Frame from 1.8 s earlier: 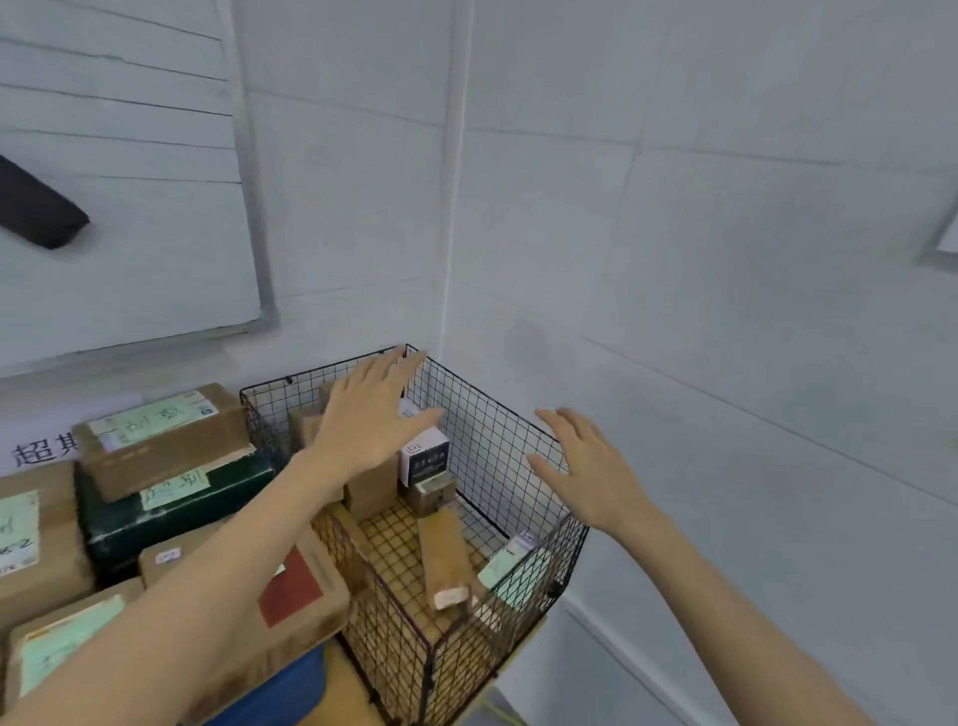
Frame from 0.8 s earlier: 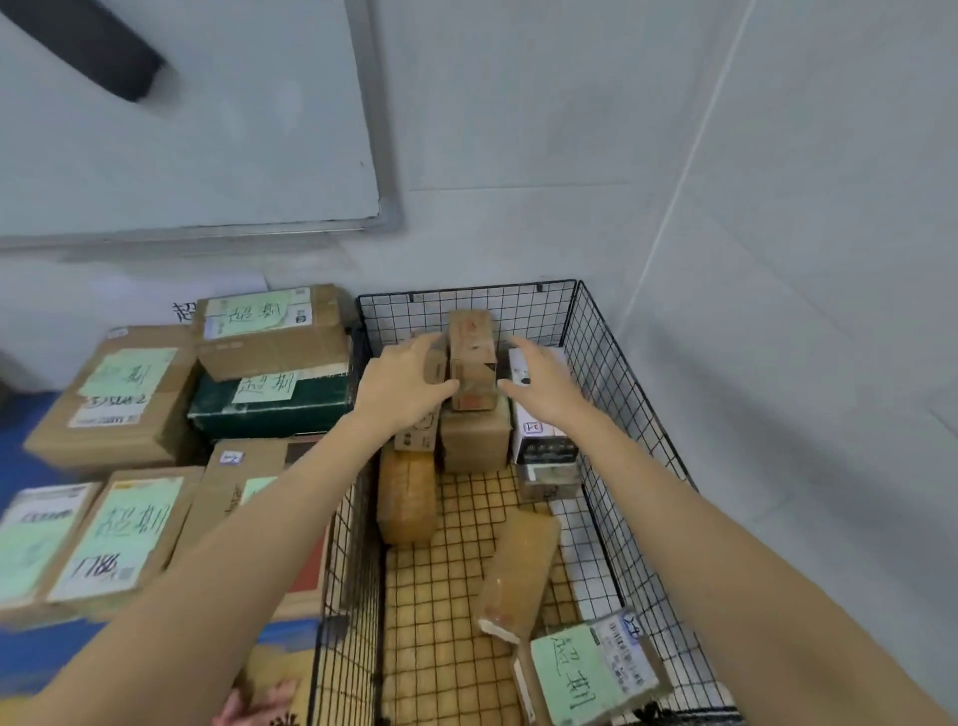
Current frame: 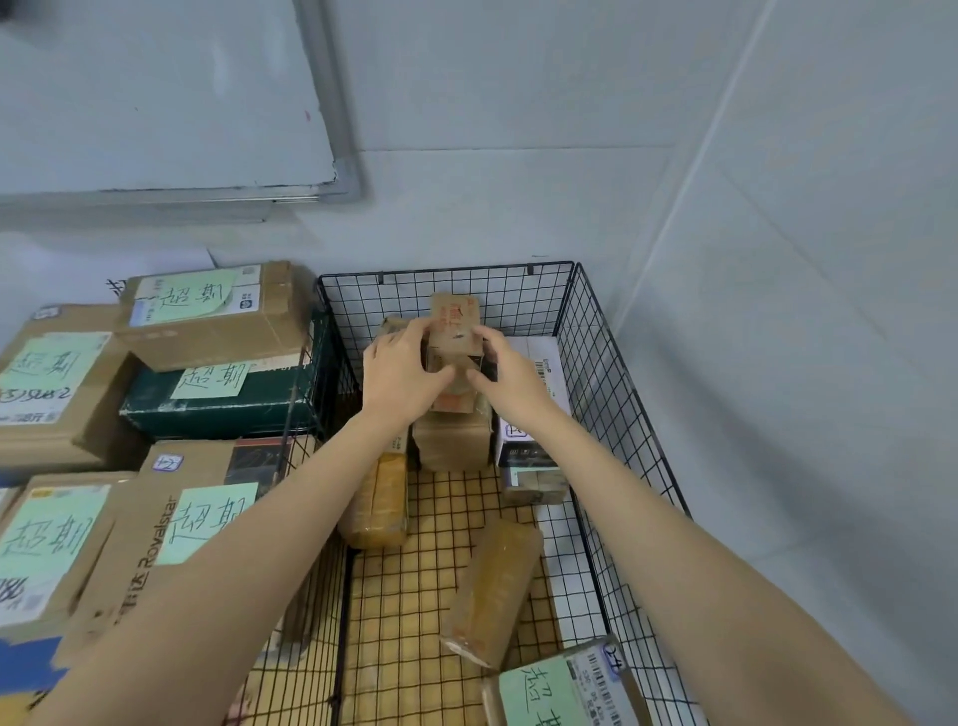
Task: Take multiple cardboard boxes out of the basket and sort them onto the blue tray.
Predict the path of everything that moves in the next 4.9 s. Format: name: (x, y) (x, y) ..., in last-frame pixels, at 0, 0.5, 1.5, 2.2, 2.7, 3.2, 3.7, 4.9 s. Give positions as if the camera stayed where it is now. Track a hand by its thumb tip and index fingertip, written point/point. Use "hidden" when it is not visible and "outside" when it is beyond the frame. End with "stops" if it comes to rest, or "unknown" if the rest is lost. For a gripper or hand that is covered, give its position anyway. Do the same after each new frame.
small brown box with red print: (455, 344) (435, 314) (259, 369) (123, 407) (129, 409) (143, 449) (195, 463) (248, 362)
left hand: (454, 364)/(433, 321) (441, 356)/(401, 275) (241, 395)/(171, 259) (102, 409)/outside (141, 427)/outside (132, 450)/outside (113, 517)/outside (200, 450)/(106, 253)
right hand: (467, 370)/(474, 325) (424, 381)/(465, 298) (272, 485)/(319, 340) (284, 523)/(328, 313) (330, 502)/(291, 340) (370, 525)/(397, 306) (310, 553)/(382, 284) (340, 475)/(403, 274)

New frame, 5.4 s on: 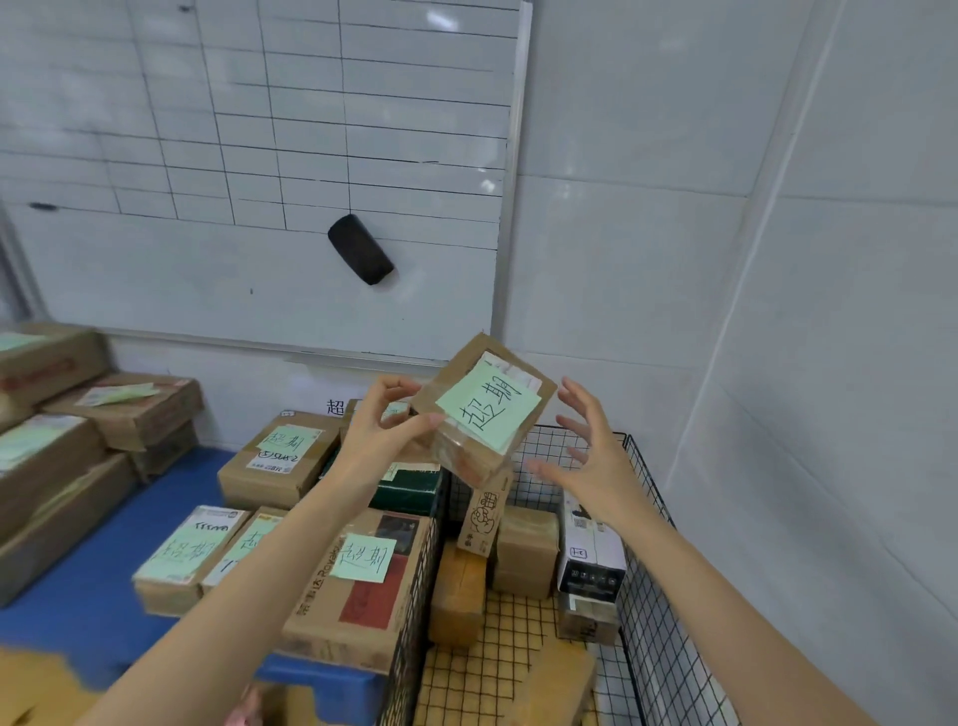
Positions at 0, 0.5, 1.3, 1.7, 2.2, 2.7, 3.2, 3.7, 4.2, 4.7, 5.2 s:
small brown box with red print: (484, 409) (422, 404) (260, 410) (214, 388) (246, 424) (275, 424) (321, 428) (322, 426) (317, 419) stops
left hand: (452, 416)/(423, 388) (370, 397)/(332, 389) (183, 455)/(140, 396) (98, 412)/(91, 365) (169, 440)/(152, 385) (223, 429)/(213, 390) (283, 420)/(277, 390) (280, 416)/(276, 384) (251, 410)/(258, 387) (252, 413)/(262, 382) (351, 427)/(361, 387)
right hand: (521, 464)/(561, 376) (452, 459)/(482, 372) (262, 467)/(306, 384) (168, 422)/(224, 348) (194, 441)/(243, 387) (259, 423)/(294, 380) (344, 429)/(365, 395) (355, 429)/(377, 403) (347, 421)/(372, 397) (349, 422)/(380, 394) (453, 452)/(487, 418)

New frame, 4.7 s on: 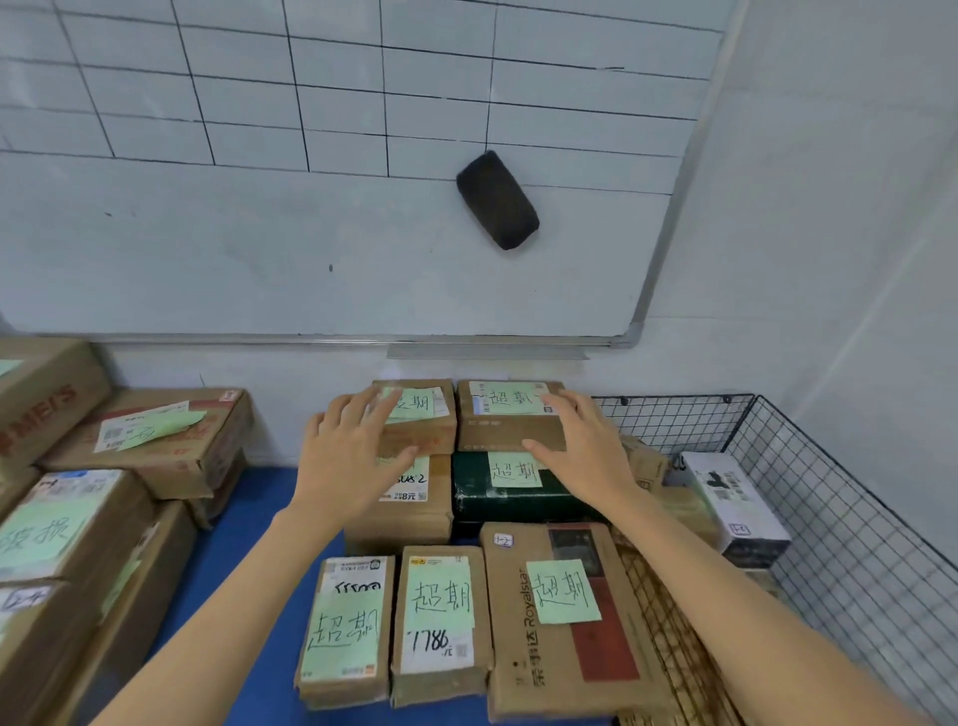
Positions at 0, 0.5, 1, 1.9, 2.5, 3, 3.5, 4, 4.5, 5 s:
white box with black print: (730, 506) (730, 506) (730, 506) (730, 506) (729, 503) (727, 503) (730, 507) (743, 490) (805, 403) (863, 333)
left hand: (412, 446)/(393, 397) (611, 464)/(574, 399) (865, 521)/(782, 447) (748, 542)/(714, 500) (741, 547)/(720, 504) (733, 551)/(716, 507) (734, 557)/(718, 511) (759, 538)/(733, 494) (843, 451)/(814, 411) (915, 412)/(875, 373)
right hand: (523, 436)/(543, 393) (697, 467)/(713, 416) (860, 510)/(860, 455) (766, 554)/(775, 516) (757, 555)/(765, 515) (755, 557)/(757, 518) (759, 560)/(764, 524) (762, 532)/(773, 502) (835, 453)/(845, 437) (917, 414)/(953, 359)

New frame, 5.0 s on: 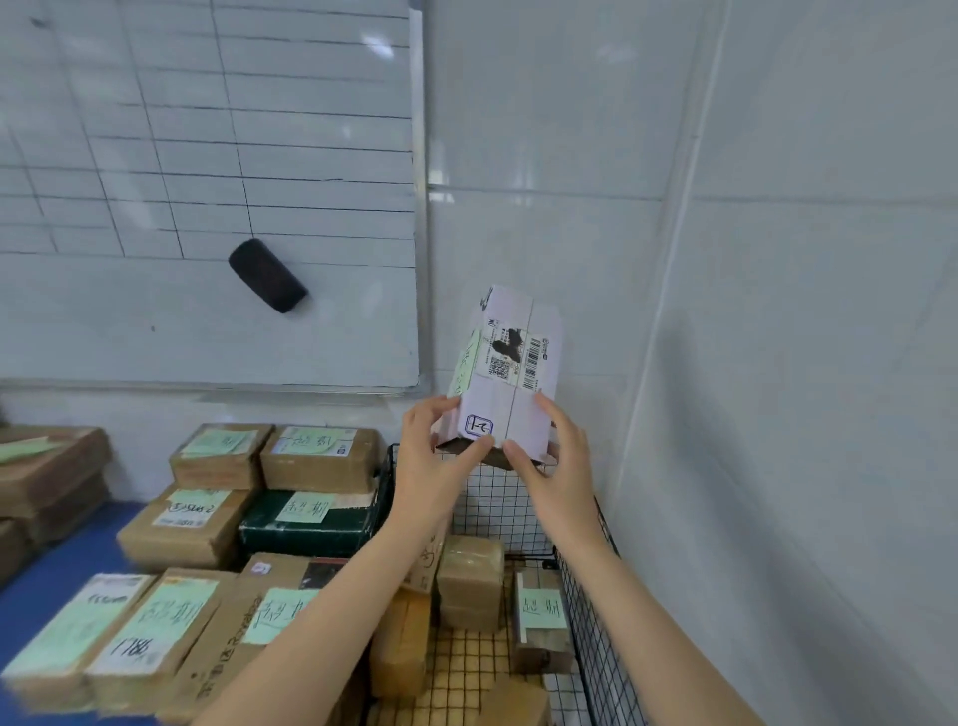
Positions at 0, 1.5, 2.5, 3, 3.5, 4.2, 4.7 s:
white box with black print: (504, 374) (410, 383) (178, 407) (253, 455) (302, 478) stops
left hand: (491, 436)/(466, 403) (346, 471)/(322, 362) (84, 440)/(63, 365) (177, 483)/(176, 419) (195, 486)/(210, 434) (199, 482)/(215, 439) (201, 473)/(226, 435)
right hand: (503, 440)/(535, 392) (452, 419)/(505, 348) (194, 444)/(253, 353) (266, 484)/(306, 413) (318, 495)/(349, 439) (324, 489)/(342, 441) (313, 495)/(344, 443)

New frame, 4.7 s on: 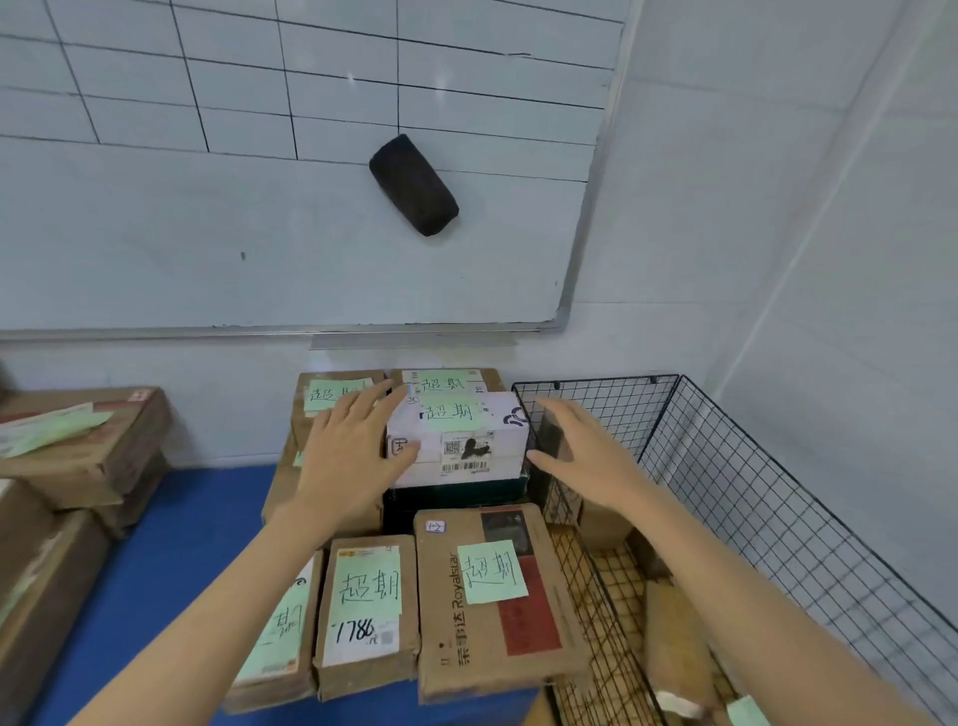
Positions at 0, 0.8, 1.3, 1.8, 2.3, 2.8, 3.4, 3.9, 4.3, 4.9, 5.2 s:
flat brown box with 2-4 shipping label: hidden outside outside outside outside outside (789, 655) (791, 455) (838, 387) (768, 334) (707, 367)
left hand: (416, 440)/(401, 391) (753, 511)/(703, 443) (727, 650)/(696, 594) (744, 718)/(702, 668) outside/(714, 690) outside/(688, 692) (732, 659)/(708, 624) (727, 474)/(705, 430) (758, 426)/(722, 368) (698, 398)/(656, 354) (610, 452)/(564, 401)
right hand: (525, 451)/(536, 392) (775, 575)/(744, 500) (772, 665)/(723, 595) (817, 725)/(743, 666) (802, 716)/(749, 670) (789, 721)/(741, 677) (785, 620)/(750, 606) (778, 428)/(762, 384) (799, 357)/(805, 297) (755, 346)/(798, 238) (659, 399)/(703, 311)

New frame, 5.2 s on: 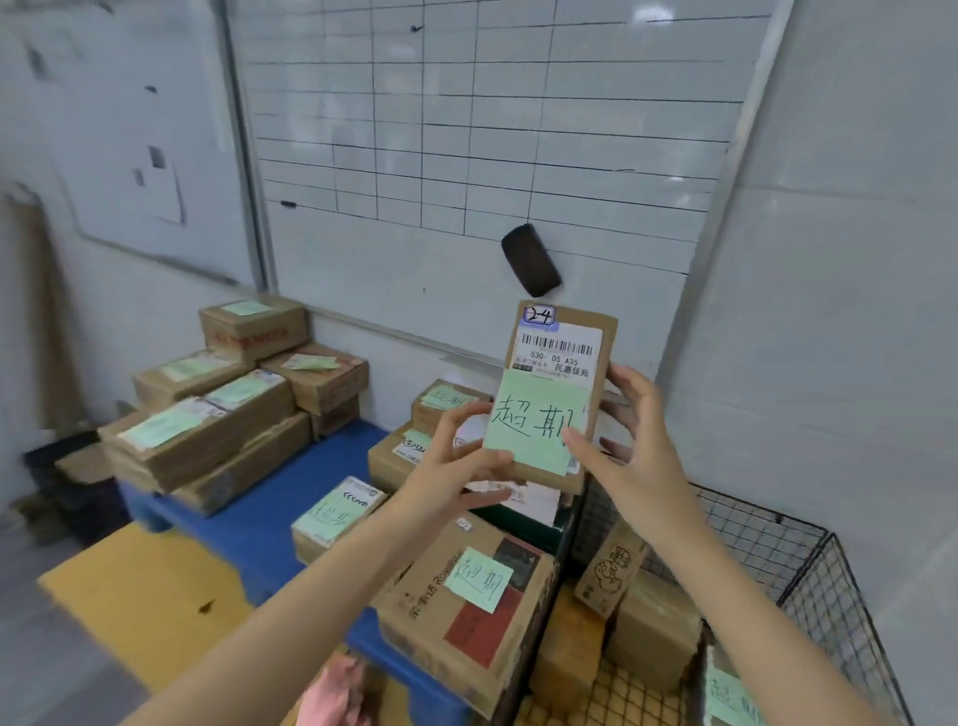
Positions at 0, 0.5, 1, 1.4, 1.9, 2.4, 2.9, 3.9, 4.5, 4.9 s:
flat brown box with 2-4 shipping label: (548, 395) (336, 348) (256, 353) (324, 445) (399, 488) (406, 487) (396, 483) (333, 445) (352, 409) (383, 412)
left hand: (510, 460)/(498, 412) (330, 415)/(323, 369) (269, 399)/(275, 361) (328, 481)/(339, 451) (392, 512)/(404, 487) (395, 517)/(404, 486) (378, 503)/(398, 464) (326, 462)/(363, 408) (339, 435)/(357, 399) (377, 427)/(396, 395)
right hand: (560, 434)/(606, 368) (366, 395)/(417, 317) (301, 393)/(335, 349) (356, 490)/(384, 454) (428, 530)/(456, 508) (427, 528)/(454, 505) (421, 533)/(449, 508) (387, 474)/(397, 455) (426, 479)/(451, 457) (433, 492)/(461, 468)

